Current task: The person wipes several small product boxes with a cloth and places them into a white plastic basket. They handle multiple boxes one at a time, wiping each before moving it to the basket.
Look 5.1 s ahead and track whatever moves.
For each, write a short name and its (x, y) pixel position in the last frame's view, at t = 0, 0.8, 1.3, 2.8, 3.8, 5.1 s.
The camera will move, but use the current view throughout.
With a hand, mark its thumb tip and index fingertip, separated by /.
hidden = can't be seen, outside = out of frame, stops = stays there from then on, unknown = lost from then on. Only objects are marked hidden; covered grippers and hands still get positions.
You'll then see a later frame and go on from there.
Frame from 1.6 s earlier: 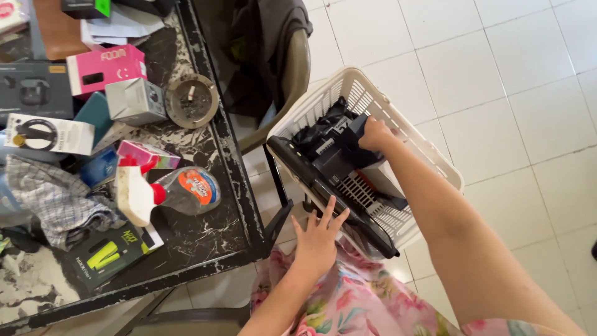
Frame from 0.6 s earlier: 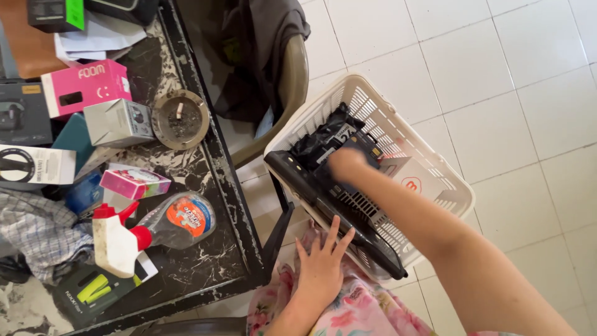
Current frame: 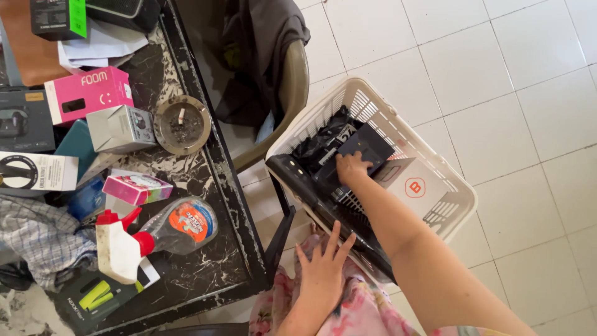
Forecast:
dark earbuds box with yellow label: (23, 119) (23, 119) (23, 119) outside outside outside
grey plaid cloth: (42, 239) (42, 239) (42, 239) (42, 239) (72, 244) outside
small dark navy box: (366, 149) (353, 187) hidden hidden hidden hidden
left hand: (337, 268)/(354, 235) (343, 251)/(344, 245) outside outside outside outside
right hand: (347, 174)/(340, 160) (348, 173)/(353, 166) outside outside (105, 278)/(68, 244) outside

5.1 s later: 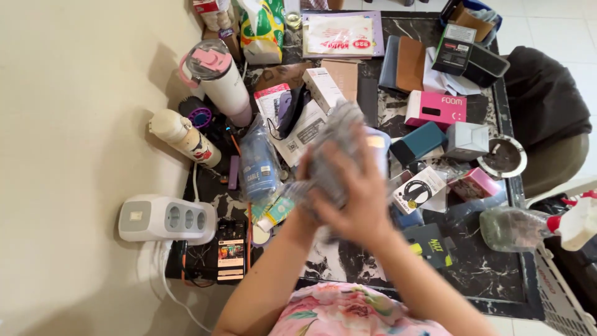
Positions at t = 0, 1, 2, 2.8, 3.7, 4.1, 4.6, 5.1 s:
dark earbuds box with yellow label: (359, 159) (367, 192) (365, 180) (371, 176) (366, 166) (354, 126) (344, 124) (370, 133)
grey plaid cloth: (331, 159) (388, 186) (386, 171) (429, 178) (396, 160) (373, 169) (376, 169) (404, 170)
left hand: (317, 135)/(354, 131) (356, 194)/(367, 144) (356, 224)/(337, 139) (339, 216)/(335, 137) (348, 176)/(342, 154) (325, 134)/(328, 157) (316, 143)/(324, 157) (306, 125)/(314, 124)
right hand: (319, 196)/(324, 151) (411, 178)/(386, 166) (380, 164)/(380, 155) (394, 170)/(396, 150) (366, 170)/(374, 123) (366, 146)/(387, 131) (358, 156)/(388, 131) (368, 187)/(411, 155)

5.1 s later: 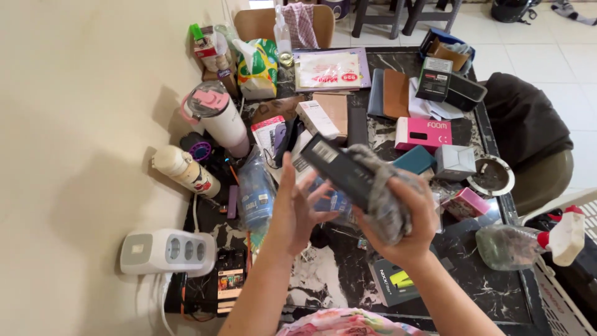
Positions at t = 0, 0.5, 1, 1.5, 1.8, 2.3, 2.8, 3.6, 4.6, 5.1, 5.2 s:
dark earbuds box with yellow label: (340, 170) (344, 216) (342, 234) (316, 196) (302, 203) (310, 189) (324, 212) (392, 162) (302, 186) (321, 197) (320, 200)
grey plaid cloth: (387, 196) (369, 211) (363, 189) (385, 219) (444, 188) (347, 228) (337, 212) (431, 201) (365, 246) (344, 202) (341, 205)
left hand: (291, 162)/(300, 158) (325, 172)/(343, 156) (341, 192)/(353, 190) (266, 174)/(303, 155) (279, 170)/(324, 146) (261, 178)/(300, 144) (312, 233)/(331, 154) (332, 187)/(304, 137) (265, 154)/(280, 137) (321, 154)/(328, 140) (319, 149)/(339, 137)
right hand: (355, 214)/(389, 181) (351, 216)/(339, 174) (350, 159)/(353, 157) (379, 203)/(379, 196) (476, 169)/(447, 154) (354, 228)/(356, 201) (335, 211)/(339, 194) (408, 182)/(431, 167) (361, 242)/(351, 223) (342, 222)/(329, 190) (334, 225)/(322, 187)

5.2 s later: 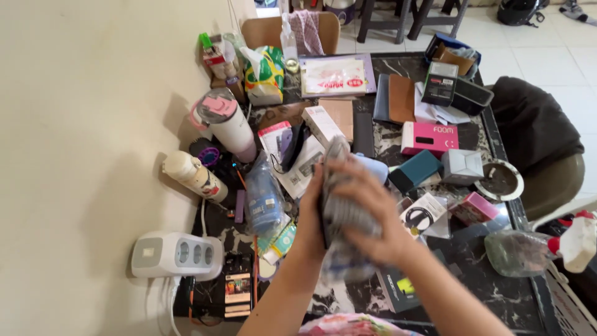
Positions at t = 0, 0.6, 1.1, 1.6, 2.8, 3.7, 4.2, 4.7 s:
dark earbuds box with yellow label: (325, 210) (351, 198) (355, 210) (340, 171) outside (520, 252) (511, 258) (525, 253)
grey plaid cloth: (347, 215) (397, 221) (381, 195) (385, 198) (305, 210) stops
left hand: (321, 160)/(341, 148) (294, 160)/(329, 172) (377, 224)/(365, 187) (342, 173)/(307, 161) outside (538, 293)/(569, 268) (551, 316)/(564, 264) (555, 315)/(564, 267)
right hand: (339, 235)/(326, 198) (380, 199)/(394, 179) (359, 190)/(366, 183) (378, 195)/(389, 182) outside (529, 267)/(529, 245) (519, 249)/(521, 242) (539, 270)/(535, 251)

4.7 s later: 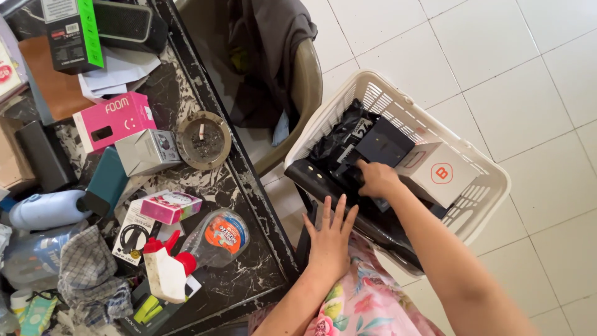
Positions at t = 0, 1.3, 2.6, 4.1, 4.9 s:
left hand: (354, 259)/(356, 207) (351, 262)/(347, 207) (352, 262)/(344, 212) (58, 328)/(14, 325) outside/(12, 327)
right hand: (363, 193)/(362, 168) (364, 191)/(368, 189) (364, 176)/(364, 148) outside (9, 288)/(9, 268)

